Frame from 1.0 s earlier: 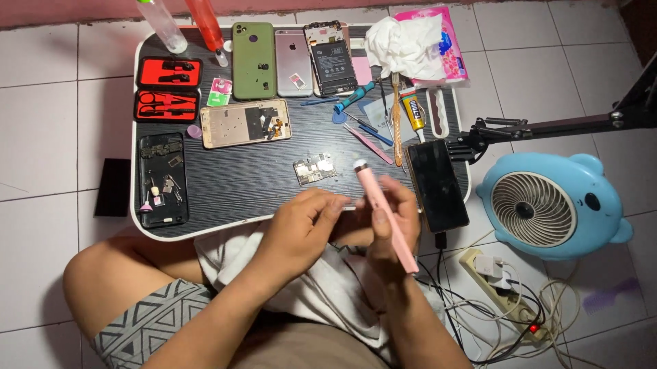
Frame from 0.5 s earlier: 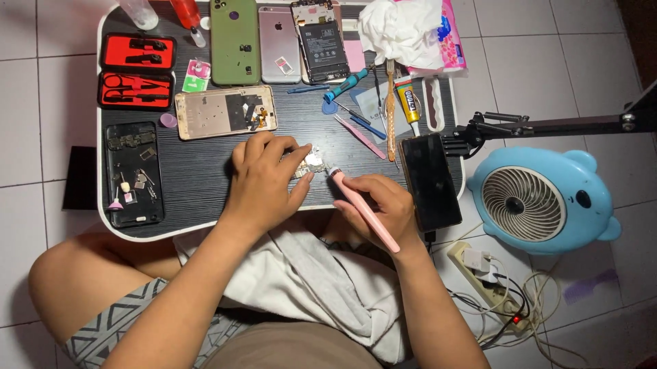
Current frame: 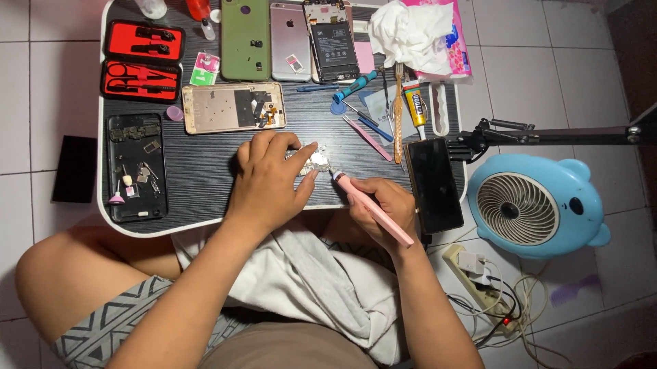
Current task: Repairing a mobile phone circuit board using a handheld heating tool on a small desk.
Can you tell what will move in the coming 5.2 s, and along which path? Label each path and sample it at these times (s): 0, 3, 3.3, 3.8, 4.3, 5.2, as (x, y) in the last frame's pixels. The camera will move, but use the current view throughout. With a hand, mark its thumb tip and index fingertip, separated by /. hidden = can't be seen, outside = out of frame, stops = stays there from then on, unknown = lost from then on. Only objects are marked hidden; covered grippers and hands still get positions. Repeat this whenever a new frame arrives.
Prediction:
left hand: (311, 171)/(315, 147) (31, 359)/(21, 365) (178, 283)/(170, 274) (308, 174)/(311, 147) stops

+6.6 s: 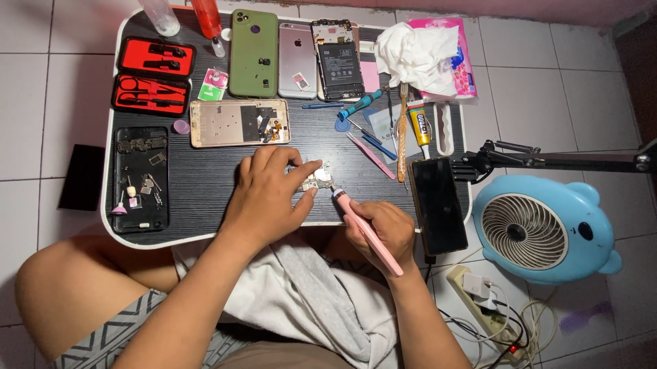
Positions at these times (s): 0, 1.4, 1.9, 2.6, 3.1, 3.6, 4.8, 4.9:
pink pen-shaped handheld tool: (368, 233) (349, 229) (349, 228) (354, 228) (352, 229) (390, 220) (367, 206) (366, 206)
left hand: (310, 191)/(313, 168) (311, 193)/(310, 165) (309, 192)/(310, 166) (309, 192)/(311, 166) (309, 192)/(310, 167) (309, 194)/(311, 167) (360, 198)/(357, 181) (358, 198)/(356, 181)
right hand: (345, 214)/(353, 207) (331, 209)/(340, 204) (332, 208)/(339, 205) (335, 209)/(342, 204) (333, 209)/(341, 204) (391, 219)/(378, 192) (366, 230)/(366, 185) (366, 228)/(366, 185)

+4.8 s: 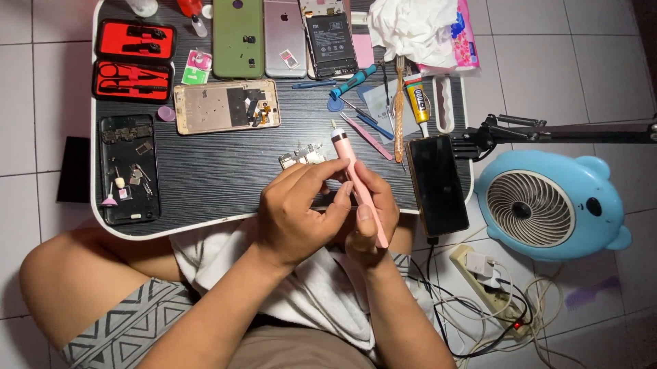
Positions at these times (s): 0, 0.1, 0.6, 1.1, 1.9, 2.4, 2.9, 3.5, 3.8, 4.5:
pink pen-shaped handheld tool: (359, 187) (359, 187) (343, 204) (349, 206) (349, 205) (351, 206) (351, 207) (354, 207) (355, 209) (360, 201)
left hand: (351, 179)/(347, 160) (349, 178)/(346, 160) (299, 170)/(286, 143) (300, 178)/(300, 153) stops
right hand: (360, 212)/(360, 164) (360, 210)/(359, 164) (336, 200)/(339, 184) (339, 200)/(341, 190) (338, 198)/(337, 188) (340, 200)/(339, 189) (340, 201)/(339, 191) (343, 201)/(343, 192) (343, 201)/(343, 192) (353, 195)/(351, 180)

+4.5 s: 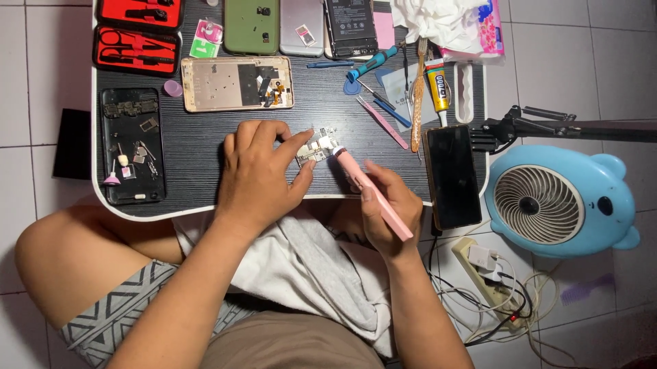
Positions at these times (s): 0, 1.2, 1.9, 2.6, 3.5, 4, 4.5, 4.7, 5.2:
pink pen-shaped handheld tool: (373, 193) (376, 155) stops
right hand: (366, 186)/(364, 169) (344, 146)/(349, 141) (347, 148)/(352, 143) (346, 147)/(351, 143) (346, 146)/(350, 143) (348, 146)/(352, 142) stops

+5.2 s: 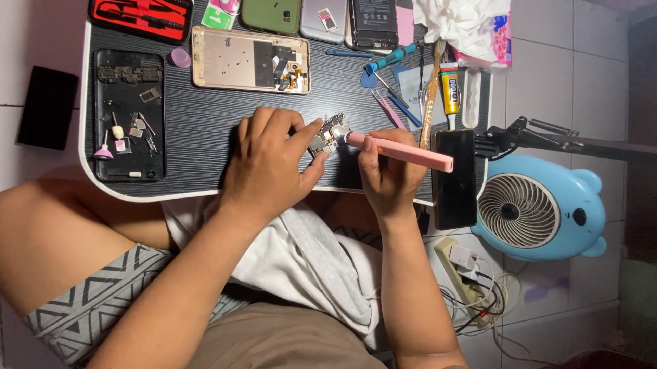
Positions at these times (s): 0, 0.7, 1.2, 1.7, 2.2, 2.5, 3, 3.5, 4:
pink pen-shaped handheld tool: (398, 151) (375, 230) (335, 220) (351, 208) (387, 206) (383, 202) (381, 200) (387, 200) (389, 201)
left hand: (322, 153)/(321, 123) (356, 228)/(363, 195) (327, 220)/(326, 175) (350, 213)/(344, 167) (334, 154)/(336, 119) (329, 154)/(336, 124) stops
right hand: (368, 139)/(373, 134) (377, 232)/(362, 198) (337, 232)/(331, 188) (356, 212)/(351, 167) (364, 184)/(373, 170) (363, 179)/(368, 167) (359, 178)/(365, 166) (366, 176)/(370, 164) (369, 175)/(373, 164)

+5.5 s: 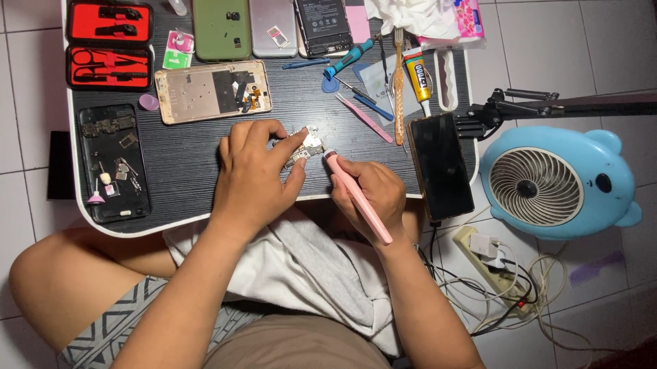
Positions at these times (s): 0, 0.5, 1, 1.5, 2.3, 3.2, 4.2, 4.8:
left hand: (301, 160)/(305, 136) (301, 160)/(305, 136) (301, 161)/(304, 135) (300, 160)/(299, 130) (307, 155)/(307, 120) (309, 157)/(308, 123) stops
right hand: (335, 176)/(339, 164) (332, 177)/(338, 164) (334, 177)/(339, 165) (337, 177)/(342, 166) (348, 181)/(353, 166) stops

